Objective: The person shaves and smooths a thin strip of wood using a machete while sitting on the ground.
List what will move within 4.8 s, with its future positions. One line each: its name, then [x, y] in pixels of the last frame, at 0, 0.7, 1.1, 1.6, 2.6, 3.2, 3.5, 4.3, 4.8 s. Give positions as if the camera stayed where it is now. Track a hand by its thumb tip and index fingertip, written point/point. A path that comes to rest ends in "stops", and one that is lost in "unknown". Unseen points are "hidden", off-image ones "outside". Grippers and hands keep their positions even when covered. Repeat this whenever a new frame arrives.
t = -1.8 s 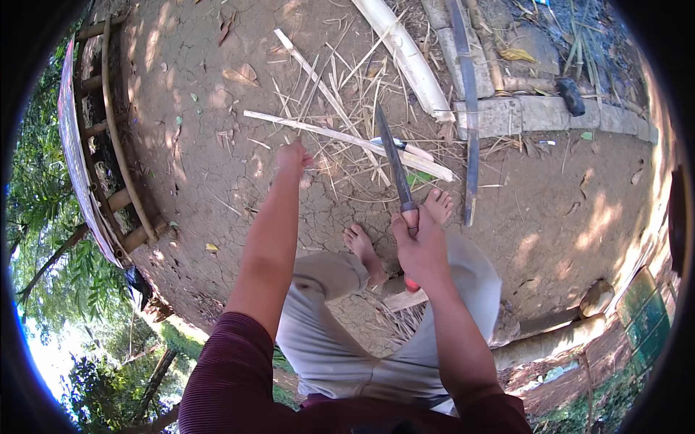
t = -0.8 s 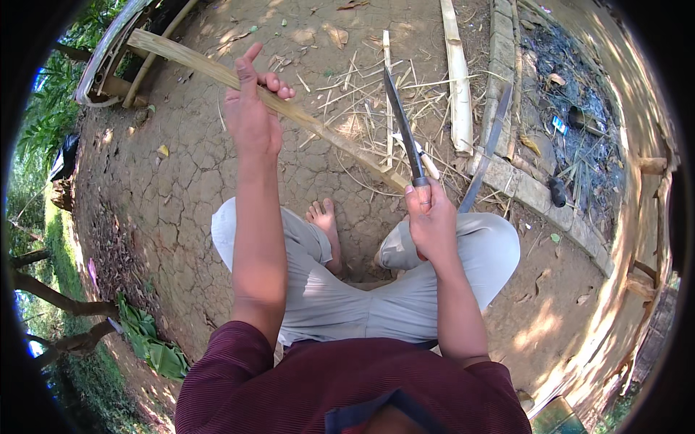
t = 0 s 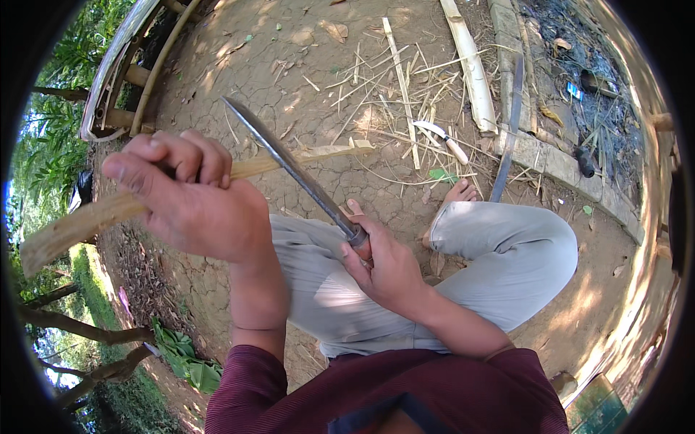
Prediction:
machete with reddish handle: [306, 182] [295, 206] [310, 200] [370, 180] [371, 164] [375, 159] [322, 169] [372, 159] [372, 156]
long flat bamboo strip: [233, 170] [268, 249] [268, 249] [262, 254] [257, 194] [260, 188] [256, 205] [261, 192] [260, 192]
left hand: [105, 164]/[161, 144] [145, 308]/[205, 287] [154, 308]/[218, 289] [146, 315]/[212, 286] [141, 181]/[185, 196] [135, 172]/[179, 186] [148, 184]/[183, 206] [147, 174]/[188, 193] [139, 181]/[182, 189]
right hand: [349, 246]/[359, 216] [353, 253]/[368, 228] [360, 246]/[376, 228] [384, 221]/[395, 217] [388, 203]/[399, 203] [383, 196]/[395, 197] [361, 210]/[376, 197] [384, 195]/[395, 197] [385, 190]/[398, 196]

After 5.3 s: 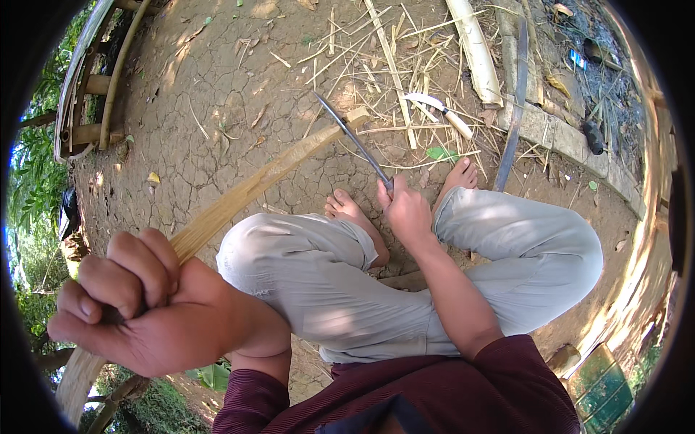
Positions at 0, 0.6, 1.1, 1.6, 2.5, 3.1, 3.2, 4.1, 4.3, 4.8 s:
machete with reddish handle: [361, 148] [326, 161] [346, 153] [379, 143] [374, 145] [362, 142] [343, 141] [380, 148] [349, 144] [327, 154]
long flat bamboo strip: [223, 212] [214, 210] [213, 205] [207, 221] [178, 261] [129, 224] [126, 249] [171, 198] [165, 197] [176, 190]
left hand: [60, 316]/[103, 317] [59, 312]/[94, 315] [55, 291]/[92, 293] [60, 303]/[101, 289] [59, 293]/[90, 285] [34, 303]/[43, 224] unknown
right hand: [376, 191]/[391, 194] [362, 207]/[377, 202] [372, 190]/[387, 194] [387, 175]/[401, 178] [385, 166]/[396, 173] [368, 183]/[378, 189] [349, 204]/[362, 202] [394, 185]/[403, 187] [368, 194]/[384, 195] [371, 202]/[386, 203]

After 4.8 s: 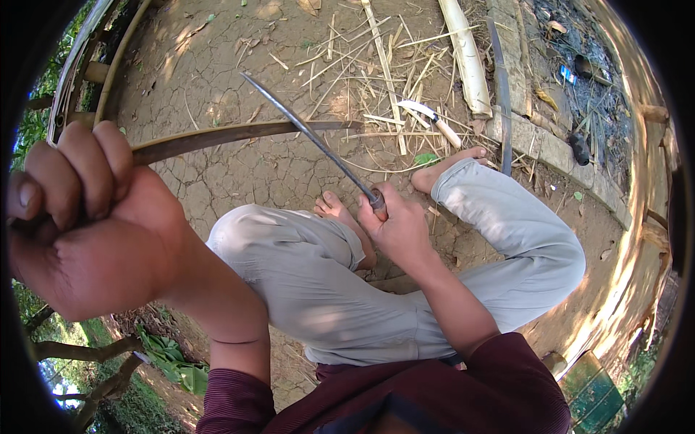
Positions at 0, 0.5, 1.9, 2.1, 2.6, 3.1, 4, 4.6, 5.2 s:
machete with reddish handle: [324, 149] [374, 144] [380, 148] [343, 144] [380, 150] [306, 149] [287, 151] [356, 140] [370, 145]
long flat bamboo strip: [190, 142] [186, 139] [184, 140] [177, 143] [189, 129] [188, 134] [198, 132] [203, 131] [208, 130]
right hand: [364, 198]/[378, 201] [384, 179]/[394, 188] [385, 177]/[396, 182] [369, 180]/[382, 183] [388, 177]/[398, 183] [347, 193]/[362, 194] [324, 221]/[339, 197] [369, 184]/[381, 186] [378, 181]/[391, 185]

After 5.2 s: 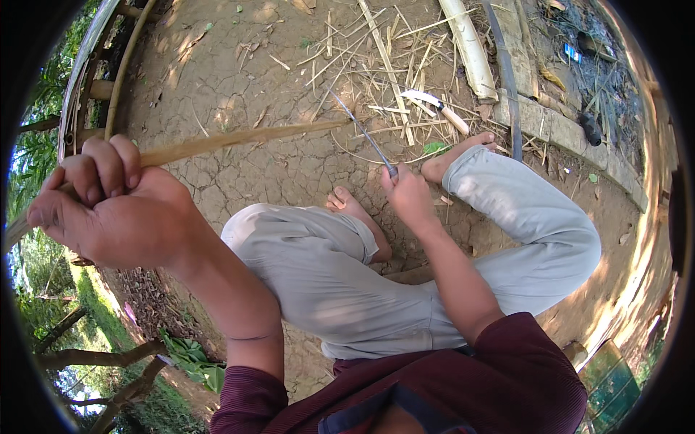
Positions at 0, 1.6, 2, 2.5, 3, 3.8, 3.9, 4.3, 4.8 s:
machete with reddish handle: [369, 139] [377, 145] [364, 144] [383, 147] [378, 149] [280, 144] [228, 181] [239, 200] [355, 149]
long flat bamboo strip: [190, 148] [187, 145] [192, 138] [196, 136] [182, 145] [161, 150] [153, 166] [174, 187] [216, 223]
right hand: [379, 174]/[394, 177] [382, 172]/[394, 178] [372, 169]/[382, 177] [388, 169]/[396, 177] [384, 171]/[393, 180] [318, 207]/[341, 204] [303, 236]/[326, 222] [333, 249]/[350, 235] [382, 221]/[397, 207]

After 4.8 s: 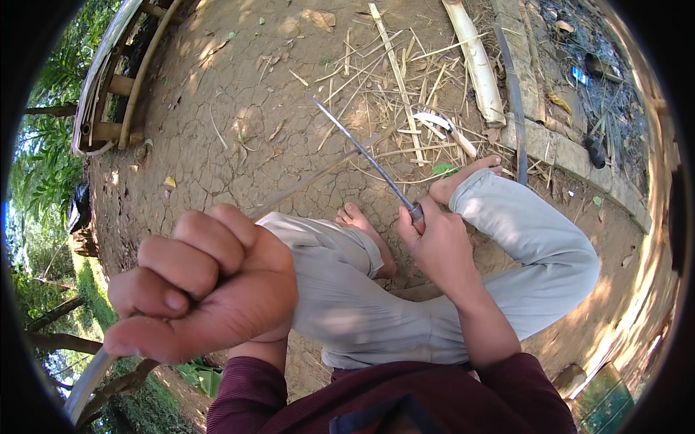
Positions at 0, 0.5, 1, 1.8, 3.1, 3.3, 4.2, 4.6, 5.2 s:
machete with reddish handle: [375, 165] [330, 175] [364, 163] [347, 171] [316, 177] [370, 163] [297, 194] [345, 176] [379, 158]
long flat bamboo strip: [258, 212] [270, 205] [270, 205] [259, 196] [243, 193] [255, 195] [240, 189] [264, 202] [265, 194]
left hand: [116, 359]/[185, 312] [116, 354]/[182, 308] [127, 357]/[187, 301] [108, 327]/[164, 273] [102, 292]/[139, 232] [108, 292]/[151, 235] [104, 270]/[144, 229] [113, 299]/[159, 253] [115, 293]/[167, 267]
right hand: [394, 233]/[409, 222] [386, 235]/[397, 227] [392, 232]/[406, 226] [388, 228]/[404, 220] [360, 249]/[379, 238] [390, 218]/[405, 217] [360, 239]/[376, 221] [378, 234]/[393, 229] [395, 211]/[407, 213]

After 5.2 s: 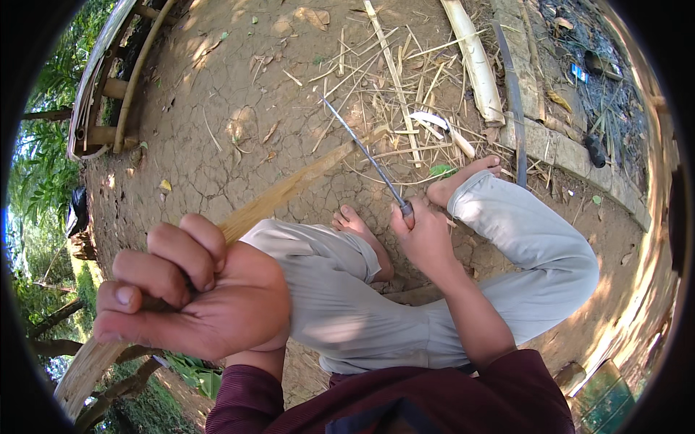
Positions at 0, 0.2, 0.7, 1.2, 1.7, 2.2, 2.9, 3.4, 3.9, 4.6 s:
machete with reddish handle: [372, 163] [277, 204] [344, 171] [308, 206] [366, 164] [337, 177] [383, 172] [320, 179] [349, 175] [241, 275]
long flat bamboo strip: [244, 218] [240, 214] [237, 214] [243, 220] [255, 231] [258, 233] [251, 211] [214, 227] [175, 230] [273, 250]
left hand: [103, 326]/[150, 300] [97, 318]/[144, 296] [99, 316]/[145, 292] [102, 322]/[148, 297] [117, 345]/[165, 313] [124, 354]/[180, 329] [102, 321]/[149, 298] [95, 330]/[134, 287] unknown
right hand: [390, 218]/[403, 220] [356, 245]/[371, 236] [378, 228]/[391, 220] [379, 240]/[393, 234] [389, 221]/[404, 217] [389, 223]/[402, 218] [389, 225]/[400, 218] [361, 251]/[372, 239] [375, 236]/[385, 235] [336, 342]/[351, 297]

